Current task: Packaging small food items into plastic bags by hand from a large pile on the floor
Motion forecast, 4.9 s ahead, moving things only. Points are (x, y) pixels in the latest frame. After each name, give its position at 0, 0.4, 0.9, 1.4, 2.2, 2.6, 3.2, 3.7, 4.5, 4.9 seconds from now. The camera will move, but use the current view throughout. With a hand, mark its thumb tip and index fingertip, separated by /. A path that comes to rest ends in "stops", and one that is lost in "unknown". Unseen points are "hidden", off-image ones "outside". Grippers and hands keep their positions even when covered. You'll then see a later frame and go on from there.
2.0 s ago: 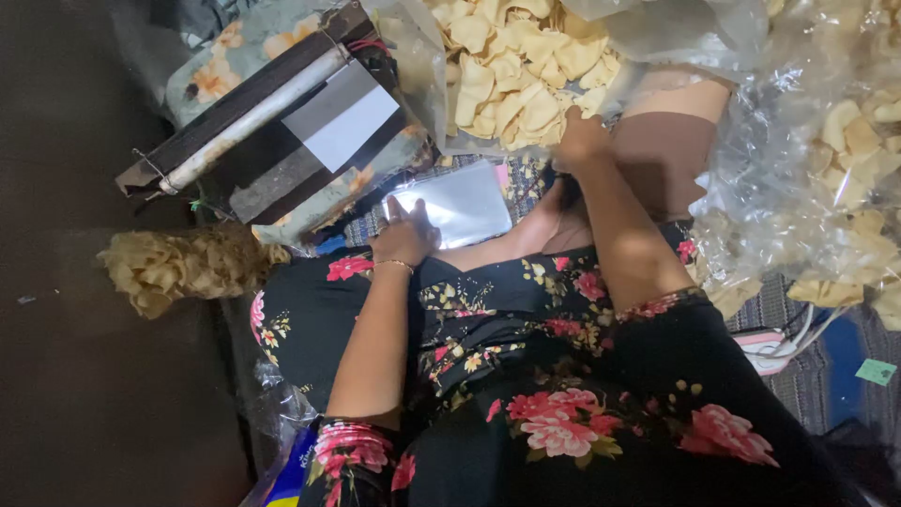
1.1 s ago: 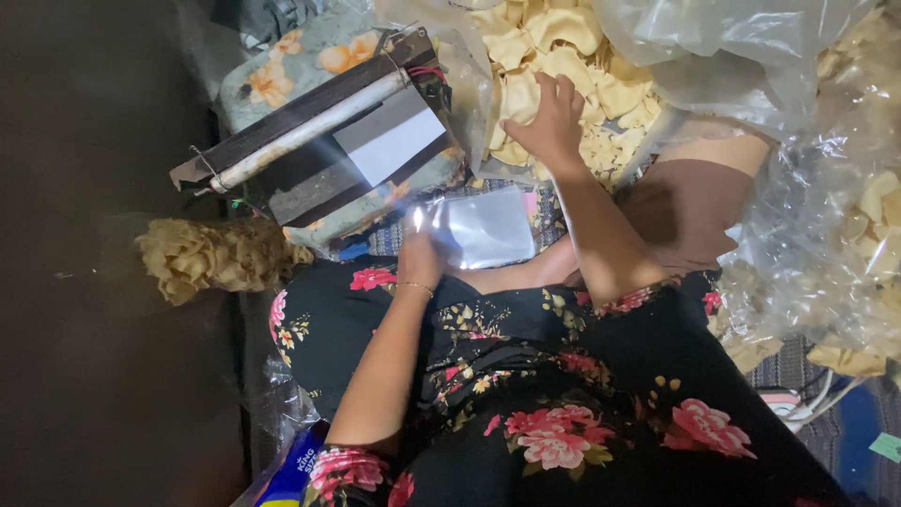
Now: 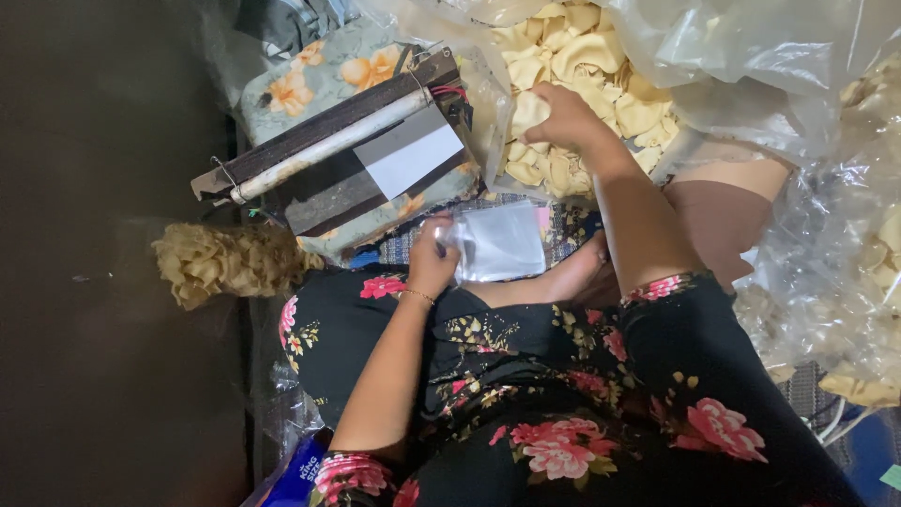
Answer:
small clear plastic bag: (490, 241) (503, 248) (550, 223) (548, 225) (547, 231) (535, 229) (536, 244) (560, 276) (559, 288) (545, 296)
handful of pale yellow crackers: (532, 113) (604, 98) (588, 178) (640, 205) (573, 245) (569, 246) (579, 262) (584, 276) (563, 295) (550, 314)
left hand: (450, 250)/(453, 227) (501, 237)/(505, 234) (554, 235)/(556, 193) (534, 254)/(546, 212) (547, 276)/(548, 219) (530, 258)/(536, 219) (560, 309)/(562, 252) (561, 328)/(564, 275) (546, 319)/(564, 259) (531, 299)/(544, 240)
right hand: (524, 138)/(530, 90) (597, 116)/(604, 79) (561, 213)/(604, 158) (639, 234)/(668, 170) (591, 276)/(592, 239) (588, 273)/(612, 224) (593, 276)/(613, 214) (608, 296)/(627, 228) (562, 336)/(585, 315) (555, 341)/(548, 307)

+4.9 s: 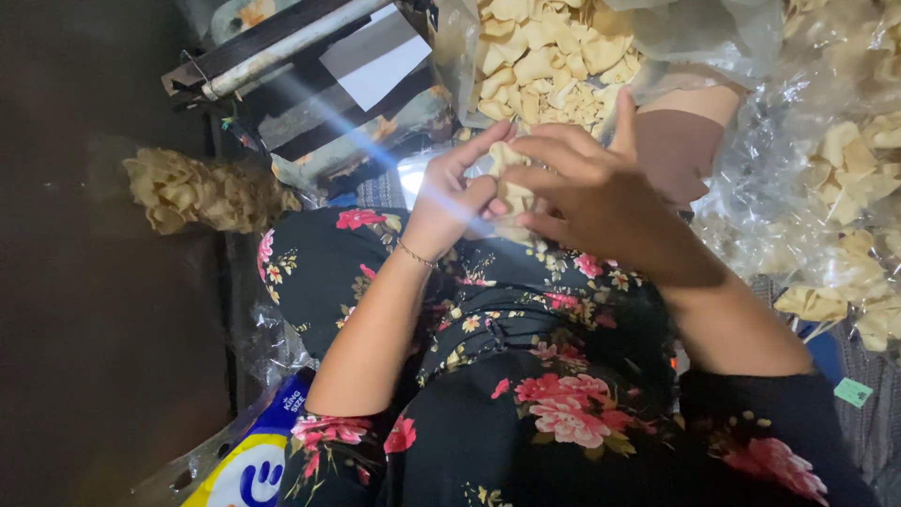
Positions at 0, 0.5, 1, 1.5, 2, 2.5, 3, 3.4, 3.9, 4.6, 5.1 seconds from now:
small clear plastic bag: (512, 197) (503, 244) (528, 303) (498, 269) (497, 180) (503, 269) (487, 278) (495, 271) (453, 219) (482, 164) (493, 224)
handful of pale yellow crackers: (512, 190) (506, 251) (526, 313) (496, 276) (494, 177) (500, 274) (483, 290) (482, 282) (458, 229) (470, 182) (484, 242)
few pale yellow crackers: hidden hidden hidden hidden hidden hidden hidden (563, 67) (569, 53) (500, 120) (495, 171)
left hand: (496, 185)/(506, 124) (514, 231)/(491, 149) (518, 345)/(558, 301) (512, 262)/(517, 204) (526, 230)/(461, 130) (505, 297)/(489, 225) (499, 288)/(500, 261) (477, 307)/(497, 265) (465, 254)/(468, 219) (483, 210)/(456, 138) (492, 245)/(496, 177)
right hand: (519, 219)/(511, 181) (520, 202)/(520, 199) (542, 300)/(518, 273) (531, 247)/(517, 223) (521, 150)/(510, 139) (516, 265)/(536, 267) (497, 252)/(494, 252) (556, 87)/(563, 46) (570, 61)/(569, 35) (527, 139)/(489, 96) (526, 187)/(492, 162)

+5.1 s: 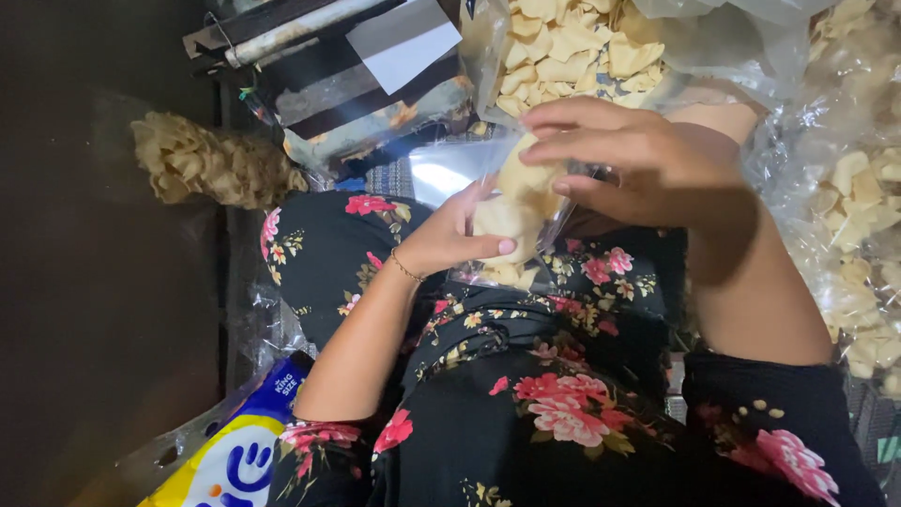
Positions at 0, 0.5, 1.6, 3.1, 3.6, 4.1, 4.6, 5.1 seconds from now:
small clear plastic bag: (515, 223) (510, 234) (506, 174) (503, 226) (519, 199) (501, 209) (477, 205) (384, 97)
few pale yellow crackers: (531, 169) (514, 220) hidden hidden hidden hidden hidden hidden
left hand: (514, 243)/(521, 175) (498, 279)/(500, 216) (501, 220)/(490, 152) (510, 224)/(511, 170) (495, 191)/(495, 149) (445, 183)/(442, 170) (438, 197)/(445, 188) (318, 65)/(323, 67)
right hand: (561, 188)/(529, 159) (612, 67)/(608, 60) (572, 85)/(571, 90) (546, 179)/(538, 161) (570, 157)/(556, 153) (574, 161)/(584, 159) (527, 196)/(518, 195) (415, 19)/(416, 23)

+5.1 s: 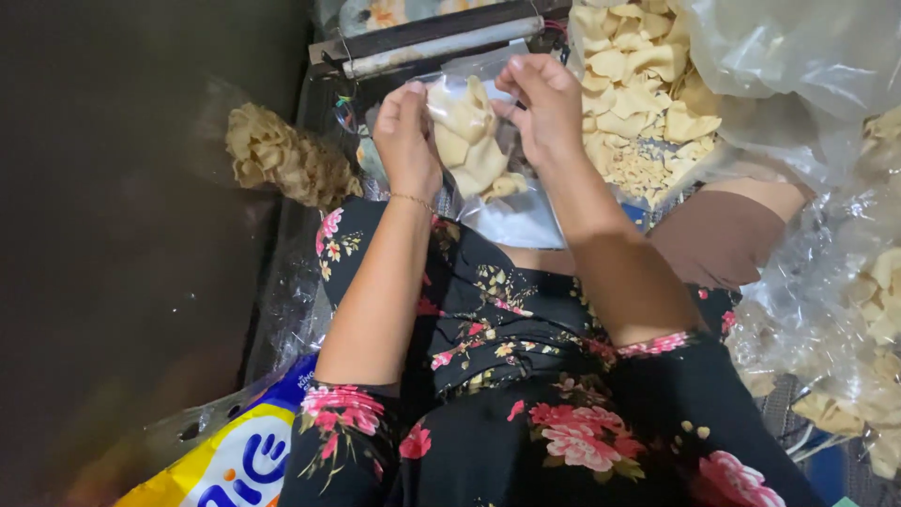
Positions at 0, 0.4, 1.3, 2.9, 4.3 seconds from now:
small clear plastic bag: (470, 127) (460, 123) (511, 227) hidden hidden
left hand: (417, 90)/(420, 91) (410, 82)/(411, 80) (494, 205)/(493, 203) (523, 220)/(520, 196) (490, 205)/(492, 192)
right hand: (515, 64)/(515, 68) (506, 53)/(505, 56) (514, 203)/(507, 197) (707, 140)/(693, 158) (669, 131)/(674, 113)

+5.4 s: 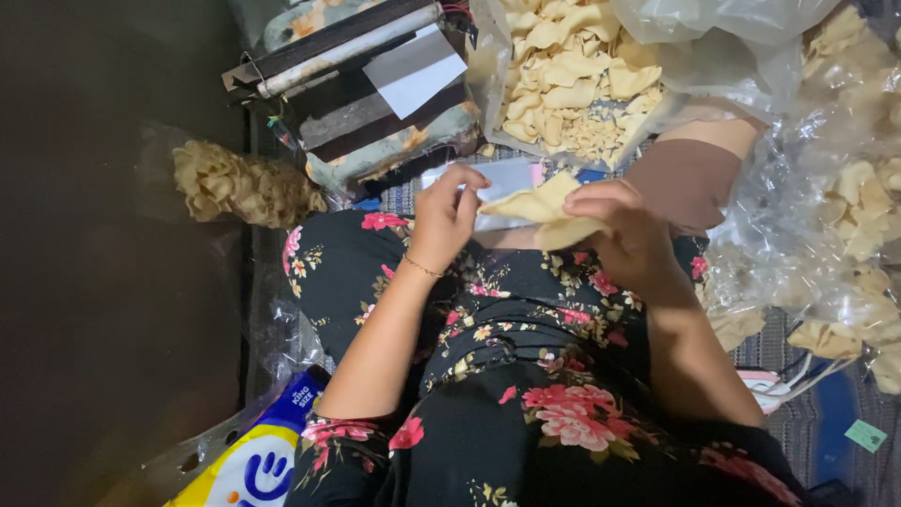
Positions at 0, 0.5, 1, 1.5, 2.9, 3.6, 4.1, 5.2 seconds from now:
small clear plastic bag: (496, 200) (507, 206) (515, 198) (512, 198) (493, 223) (489, 206) (494, 202) (507, 277)
pair of large flat crackers: (549, 210) (555, 220) (549, 233) (548, 204) (485, 229) (479, 223) (485, 206) (492, 314)
rounded pale yellow cracker: hidden hidden hidden hidden hidden (552, 94) (548, 169) (519, 256)
left hand: (470, 188)/(481, 186) (504, 214)/(520, 205) (513, 224)/(531, 207) (499, 212)/(518, 199) (495, 248)/(473, 197) (487, 246)/(477, 197) (476, 235)/(474, 189) (517, 276)/(512, 230)
right hand: (581, 217)/(564, 209) (575, 236)/(557, 231) (572, 234)/(547, 235) (571, 203)/(573, 180) (506, 204)/(505, 201) (573, 98)/(558, 97) (578, 167)/(579, 179) (532, 240)/(531, 238)

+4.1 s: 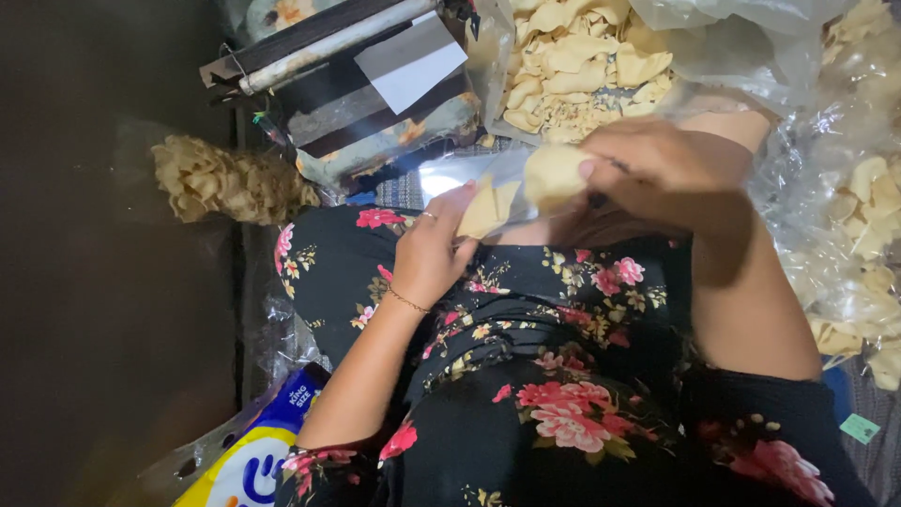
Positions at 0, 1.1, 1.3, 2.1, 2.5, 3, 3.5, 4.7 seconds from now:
small clear plastic bag: (496, 206) (509, 285) (505, 291) (476, 267) (472, 226) (500, 237) (502, 237) (478, 222)
pair of large flat crackers: (486, 210) (492, 323) (490, 326) (472, 301) (468, 258) (485, 271) (491, 281) hidden
rounded pale yellow cracker: (555, 176) (522, 265) (515, 279) (480, 260) (475, 212) hidden hidden hidden
wavy pale yellow cracker: hidden hidden hidden (533, 81) (552, 79) (508, 191) (510, 192) (481, 199)
left hand: (476, 240)/(474, 192) (518, 283)/(513, 233) (520, 293)/(520, 244) (478, 271)/(476, 237) (485, 225)/(464, 178) (513, 242)/(499, 174) (498, 224)/(501, 178) (478, 220)/(461, 169)
right hand: (587, 175)/(587, 187) (536, 250)/(534, 246) (523, 266)/(511, 255) (531, 91)/(537, 77) (552, 83)/(561, 46) (519, 197)/(492, 189) (555, 164)/(538, 114) (514, 170)/(489, 165)

